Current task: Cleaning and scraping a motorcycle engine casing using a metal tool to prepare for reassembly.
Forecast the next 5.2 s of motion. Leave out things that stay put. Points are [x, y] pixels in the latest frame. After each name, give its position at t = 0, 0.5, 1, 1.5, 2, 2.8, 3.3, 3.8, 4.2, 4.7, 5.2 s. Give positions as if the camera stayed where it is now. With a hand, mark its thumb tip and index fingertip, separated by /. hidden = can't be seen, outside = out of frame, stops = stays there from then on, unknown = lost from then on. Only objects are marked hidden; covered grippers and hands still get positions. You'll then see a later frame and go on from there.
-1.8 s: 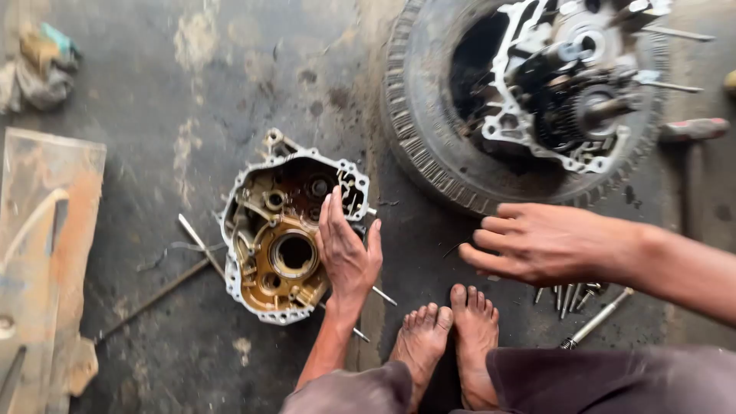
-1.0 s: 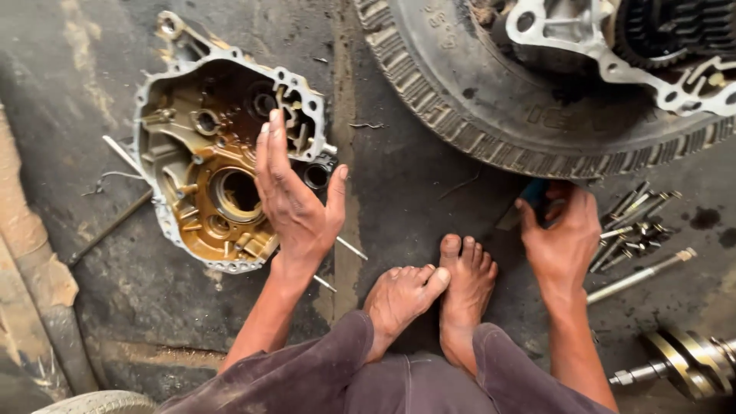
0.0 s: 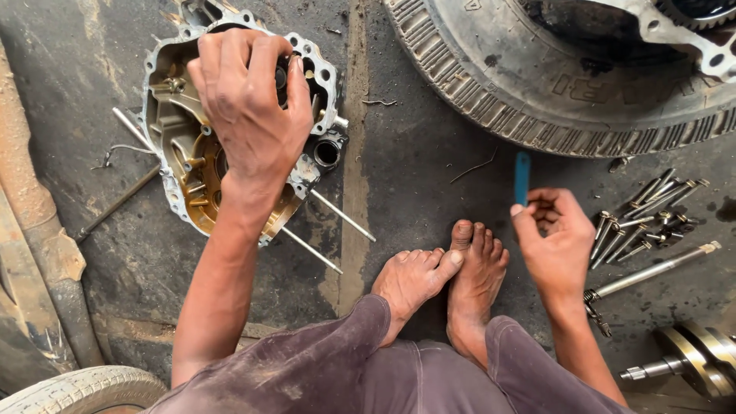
blue hacksaw blade scraper: [521, 187] [501, 195] [496, 197] [483, 207] [454, 231] [471, 259] [467, 261] [714, 204] outside outside outside
left hand: [434, 276]/[451, 255] [428, 288]/[454, 253] [425, 287]/[452, 252] [445, 225]/[421, 169] [451, 224]/[447, 209] [462, 253]/[460, 227] [463, 254]/[461, 228] [422, 224]/[422, 194] [449, 234]/[455, 212] [473, 274]/[485, 261] [473, 268]/[482, 256]
right hand: [519, 204]/[530, 196] [502, 212]/[508, 202] [498, 214]/[505, 204] [494, 222]/[492, 210] [473, 245]/[468, 241] [496, 269]/[504, 244] [476, 277]/[471, 266] [697, 200]/[691, 177] outside outside outside

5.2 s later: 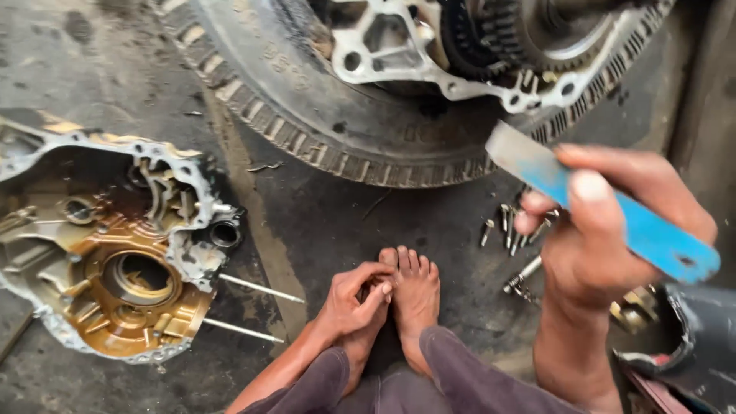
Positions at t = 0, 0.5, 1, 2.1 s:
blue hacksaw blade scraper: [600, 204] [609, 148] [587, 144] [568, 147]
right hand: [594, 170]/[569, 160] [599, 108]/[578, 98] [569, 106]/[550, 97] [550, 108]/[536, 96]

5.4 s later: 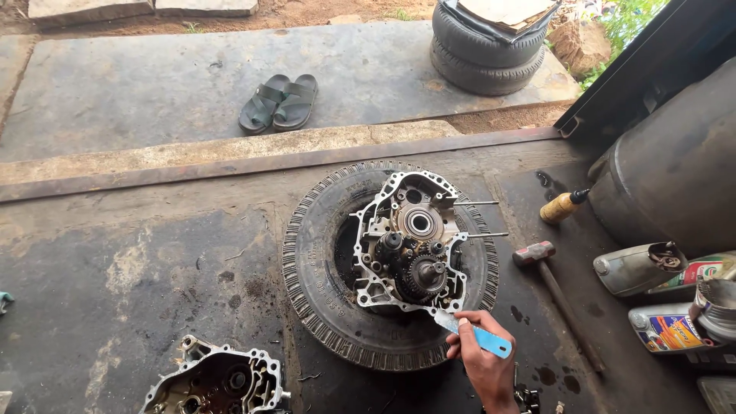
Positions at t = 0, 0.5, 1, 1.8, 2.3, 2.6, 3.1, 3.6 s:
blue hacksaw blade scraper: [473, 334] [522, 380] [521, 337] [490, 238] [493, 241] [497, 257] [492, 261] [500, 260]
right hand: [462, 321]/[453, 318] [502, 365]/[500, 356] [499, 339]/[492, 334] [473, 253]/[491, 229] [470, 261]/[490, 236] [472, 273]/[492, 251] [469, 279]/[490, 255] [474, 279]/[497, 256]

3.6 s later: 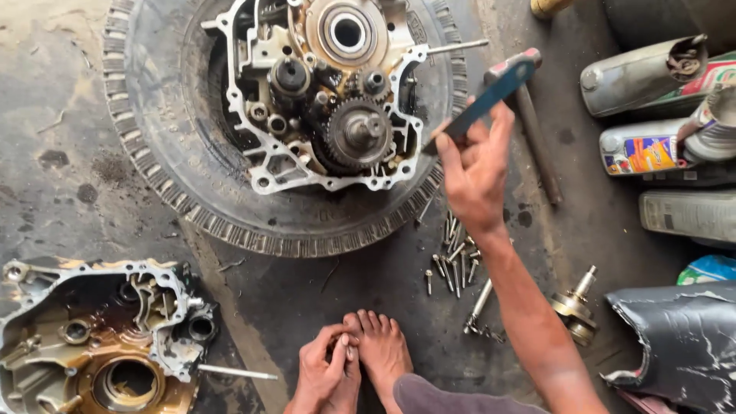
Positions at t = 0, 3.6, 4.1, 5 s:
blue hacksaw blade scraper: [478, 107] [502, 182] [490, 167] [521, 154]
left hand: [343, 339]/[348, 329] [436, 261]/[438, 246] [437, 217]/[436, 190] [432, 218]/[435, 193]
right hand: [436, 141]/[474, 100] [455, 195]/[453, 190] [454, 200]/[451, 203] [481, 171]/[468, 165]

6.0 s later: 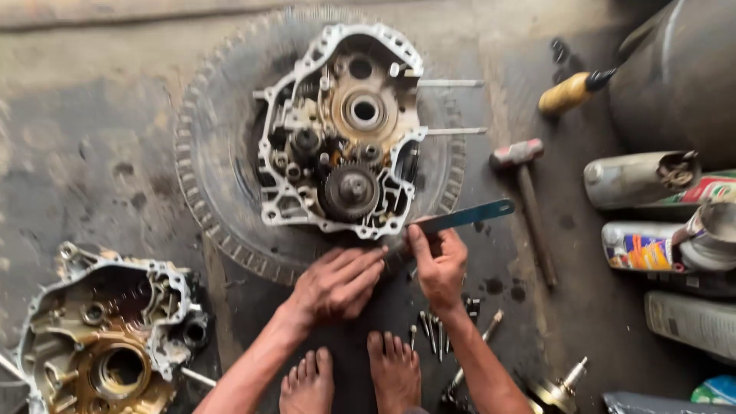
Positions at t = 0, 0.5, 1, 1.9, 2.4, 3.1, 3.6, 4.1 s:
left hand: [369, 282]/[378, 265] [366, 274]/[372, 257] [366, 265]/[372, 247] [367, 265]/[372, 247] [366, 266]/[371, 248] [367, 265]/[370, 246] [367, 263]/[370, 245] [365, 262]/[369, 240]

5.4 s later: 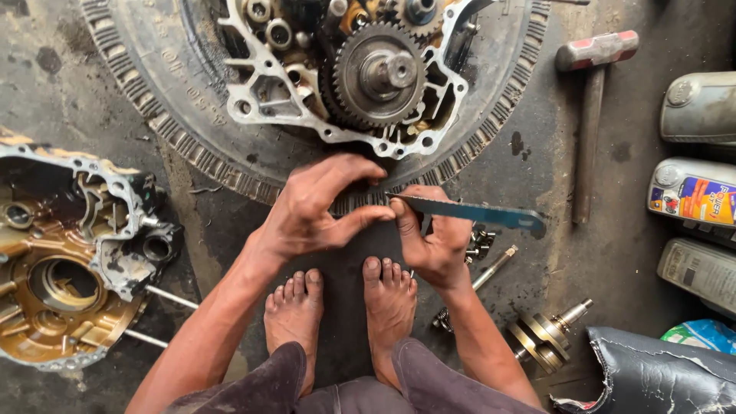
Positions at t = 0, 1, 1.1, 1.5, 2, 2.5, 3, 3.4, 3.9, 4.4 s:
blue hacksaw blade scraper: [467, 212] [558, 77] [558, 73] [550, 94] [554, 69] [522, 135] [516, 137] [518, 142] [516, 161] [512, 173]
left hand: [384, 210]/[377, 174] [382, 206]/[365, 196] [384, 203]/[363, 194] [381, 192]/[371, 184] [379, 175]/[376, 163] [375, 170]/[373, 160] stops
right hand: [394, 202]/[402, 197] [480, 109]/[482, 116] [474, 114]/[478, 122] [475, 117]/[475, 130] [470, 114]/[476, 120] [451, 138]/[459, 142] [440, 139]/[442, 143] [437, 141]/[440, 143] [436, 150]/[440, 151] [437, 157]/[433, 164]

